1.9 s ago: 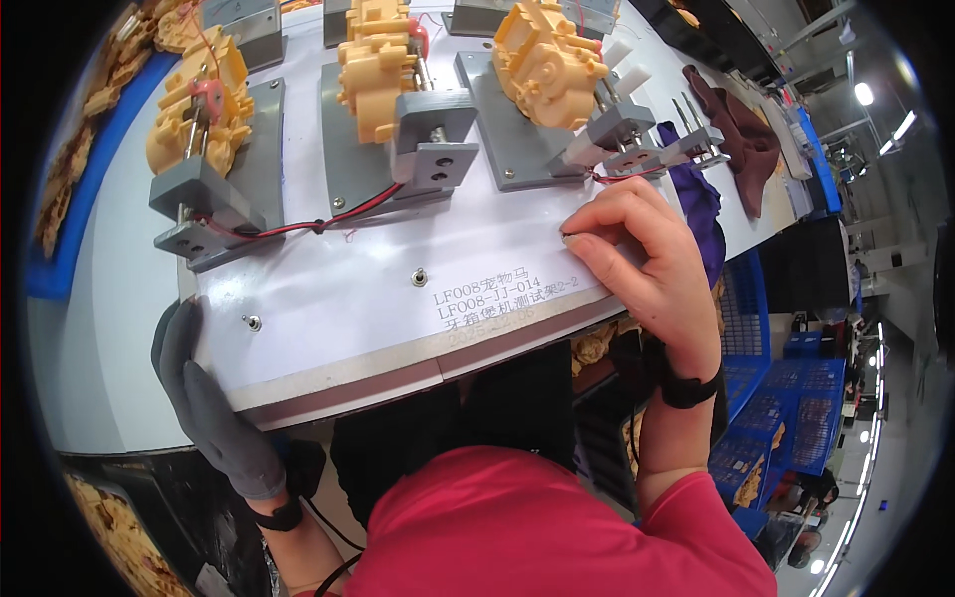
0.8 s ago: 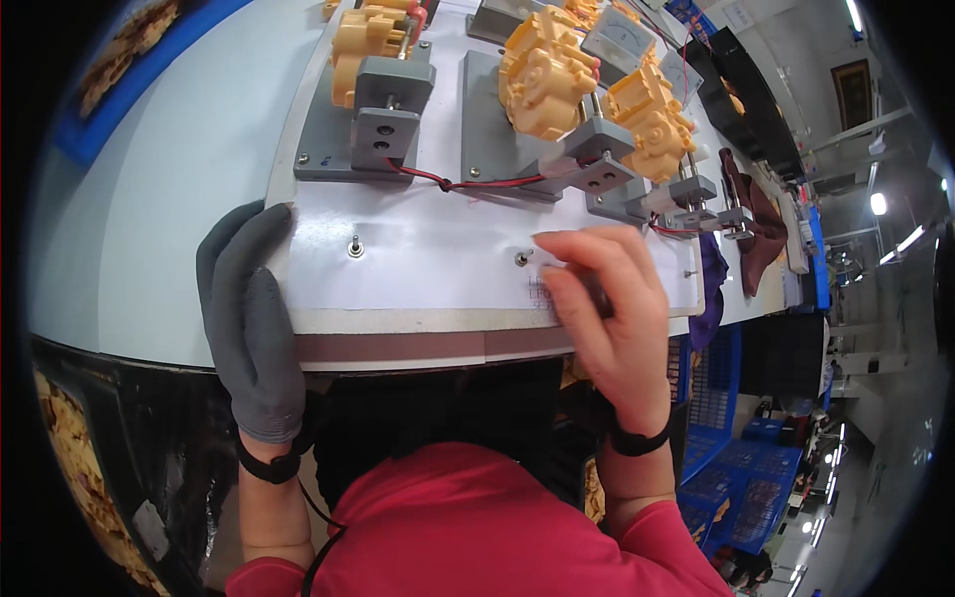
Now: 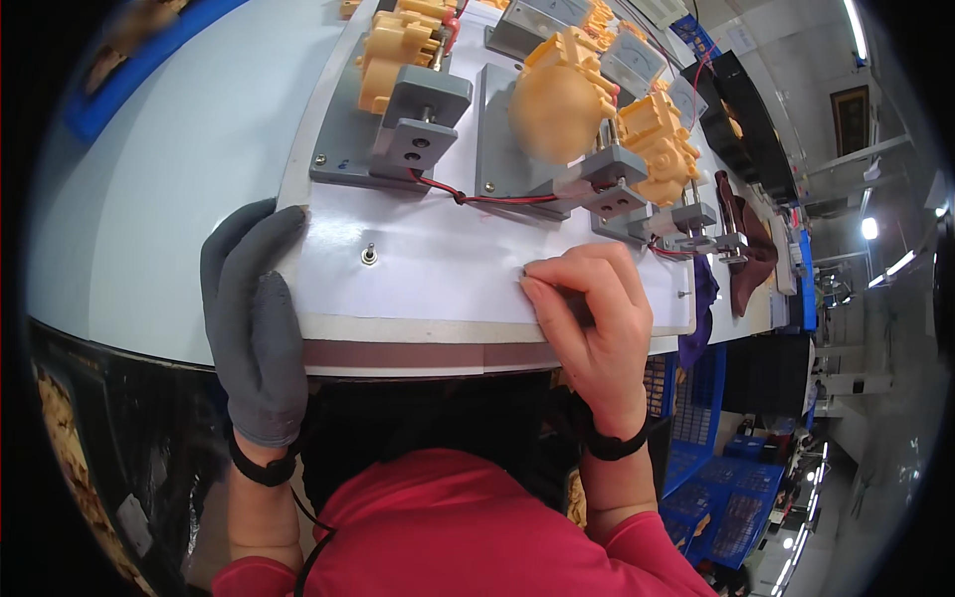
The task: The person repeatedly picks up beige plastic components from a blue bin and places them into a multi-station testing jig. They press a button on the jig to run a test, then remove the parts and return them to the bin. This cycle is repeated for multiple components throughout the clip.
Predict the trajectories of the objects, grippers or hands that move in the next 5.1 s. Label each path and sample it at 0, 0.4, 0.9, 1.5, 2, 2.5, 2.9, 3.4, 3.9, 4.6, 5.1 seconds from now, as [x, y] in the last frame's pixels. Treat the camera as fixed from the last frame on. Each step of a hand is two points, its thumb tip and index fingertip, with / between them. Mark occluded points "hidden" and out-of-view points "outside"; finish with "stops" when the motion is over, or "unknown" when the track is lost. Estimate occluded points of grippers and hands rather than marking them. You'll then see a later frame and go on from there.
left hand: [266, 288]/[288, 217] [269, 287]/[288, 219] [269, 288]/[283, 223] [376, 267]/[365, 234] [380, 269]/[375, 256] [383, 270]/[373, 262] [383, 271]/[374, 259] [381, 271]/[376, 259] [374, 266]/[372, 250] [352, 257]/[352, 233] [342, 262]/[342, 238]
right hand: [526, 287]/[539, 272] [529, 289]/[541, 271] [528, 284]/[541, 269] [536, 281]/[546, 266] [542, 281]/[553, 266] [545, 280]/[551, 266] [544, 280]/[553, 266] [543, 280]/[552, 266] [538, 281]/[547, 267] [550, 284]/[556, 262] [618, 282]/[627, 270]

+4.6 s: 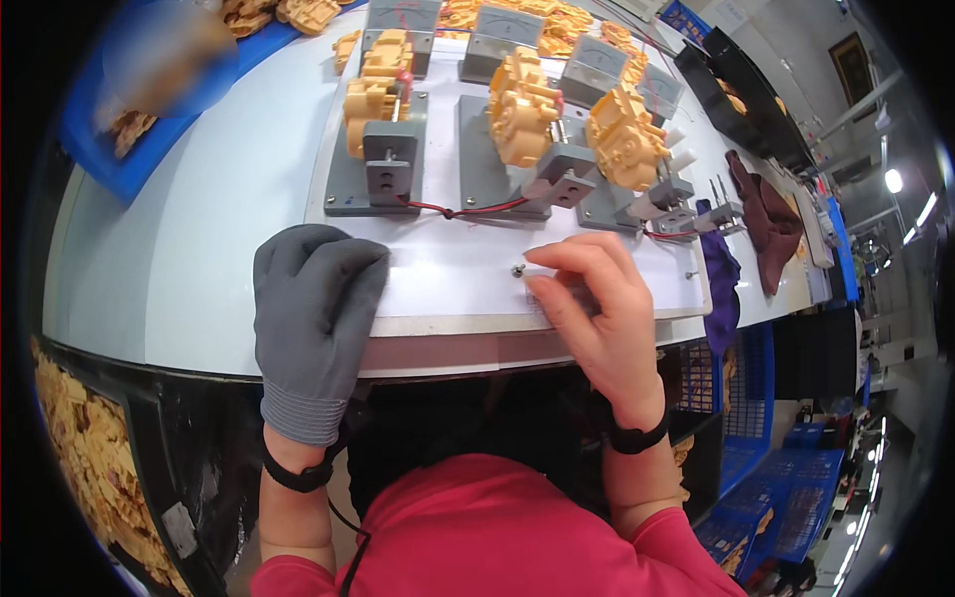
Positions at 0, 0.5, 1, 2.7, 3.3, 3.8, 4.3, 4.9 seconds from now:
left hand: [369, 274]/[366, 255] [362, 280]/[359, 261] [362, 280]/[359, 258] [332, 279]/[327, 256] [338, 283]/[333, 257] [341, 283]/[336, 259] [353, 283]/[346, 259] [314, 270]/[309, 254]
right hand: [544, 280]/[545, 259] [618, 272]/[625, 260] [625, 265]/[631, 253] [612, 247]/[619, 244] [611, 246]/[618, 243] [613, 246]/[621, 242] [617, 247]/[623, 243] [602, 243]/[611, 246]

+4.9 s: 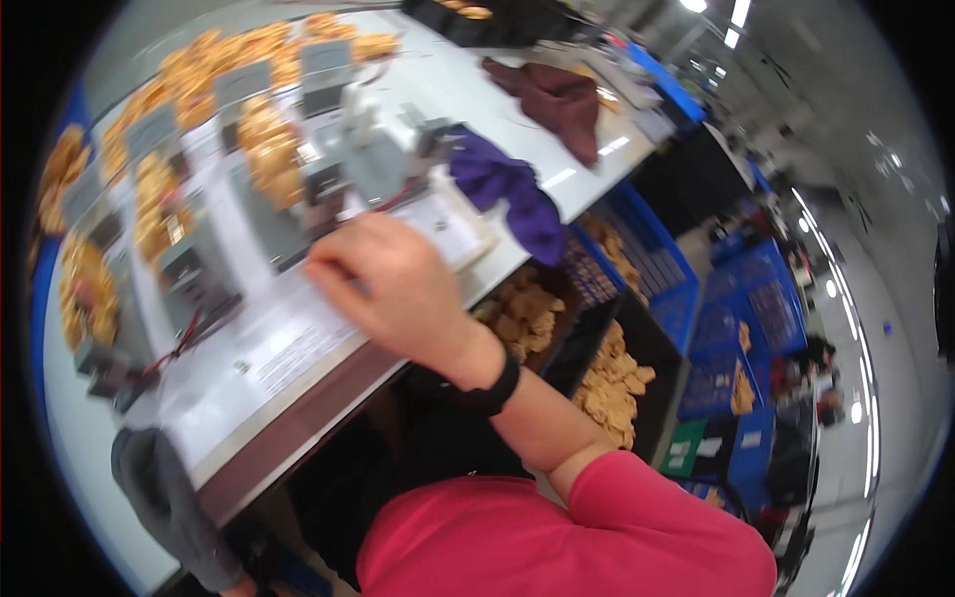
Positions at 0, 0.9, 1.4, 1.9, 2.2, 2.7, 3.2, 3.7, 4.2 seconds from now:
left hand: [156, 449]/[147, 437] [141, 436]/[134, 419] [144, 445]/[136, 429] [147, 447]/[140, 434] [179, 441]/[162, 430] [180, 431]/[165, 427] [188, 432]/[168, 427] stops
right hand: [316, 270]/[329, 265] [311, 272]/[324, 264] [312, 278]/[325, 268] [308, 271]/[317, 261] [346, 261]/[342, 251] [373, 244]/[365, 236] [398, 231]/[390, 229] stops

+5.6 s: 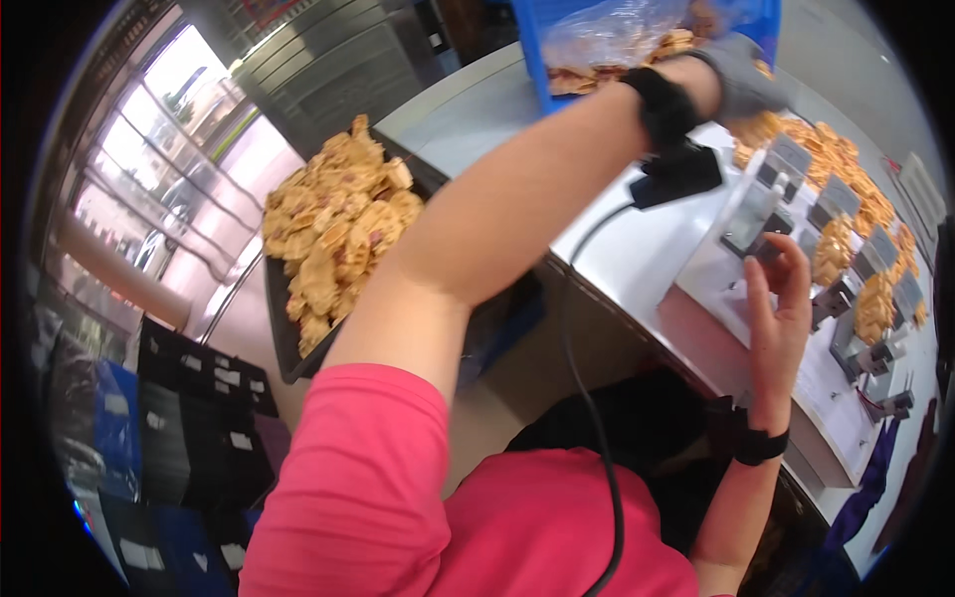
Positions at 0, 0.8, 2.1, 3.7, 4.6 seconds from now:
left hand: [777, 109]/[747, 70] [627, 199]/[631, 152] [650, 259]/[660, 235] [663, 281]/[666, 249] [664, 287]/[672, 255]
right hand: [751, 268]/[768, 238] [753, 314]/[788, 269] [774, 339]/[789, 340] [771, 345]/[782, 339] [770, 351]/[785, 348]

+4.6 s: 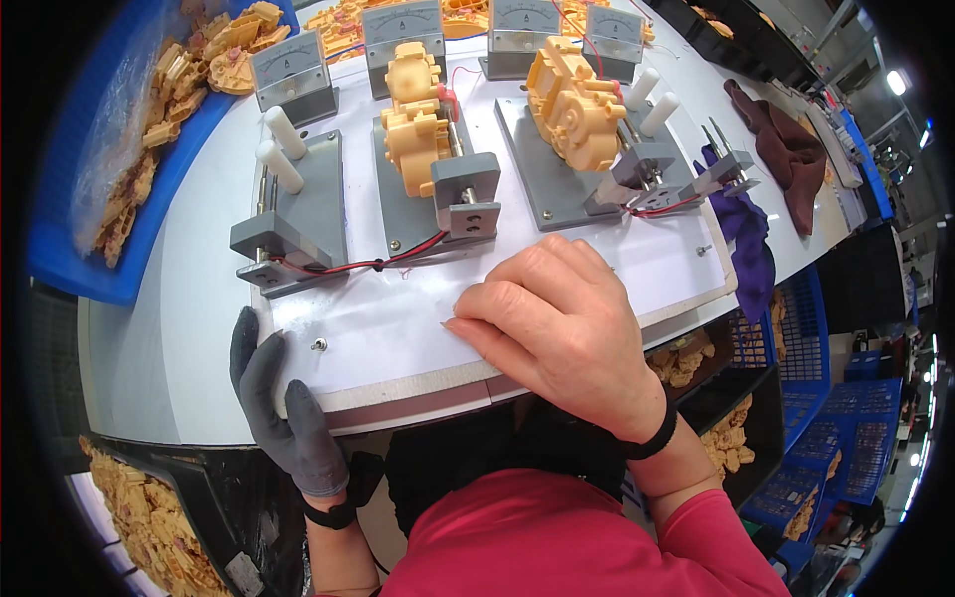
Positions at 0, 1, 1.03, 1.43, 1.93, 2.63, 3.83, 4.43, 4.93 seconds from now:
left hand: [294, 386]/[273, 334] [254, 381]/[243, 323] unknown
right hand: [469, 321]/[482, 310] [444, 329]/[476, 319] [445, 329]/[477, 319] [455, 323]/[484, 321] [496, 313]/[495, 300] [529, 265]/[525, 257] [479, 322]/[482, 303] [477, 311]/[482, 299] [470, 310]/[479, 300]

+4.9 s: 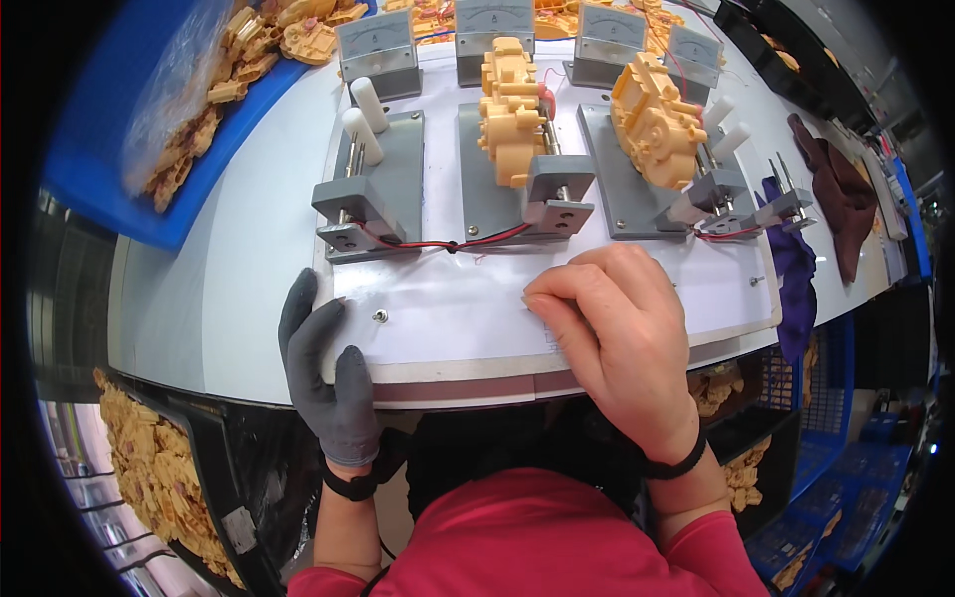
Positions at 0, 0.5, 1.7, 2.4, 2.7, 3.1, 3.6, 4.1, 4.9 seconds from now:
left hand: [352, 360]/[339, 304] [332, 347]/[323, 297] [323, 341]/[313, 287] [322, 356]/[317, 302] unknown
right hand: [540, 303]/[552, 295] [542, 297]/[571, 231] [506, 281]/[555, 196] [547, 286]/[593, 200] [555, 287]/[598, 196] [546, 295]/[571, 260] [529, 308]/[549, 301] [537, 337]/[551, 327] [534, 338]/[552, 330]

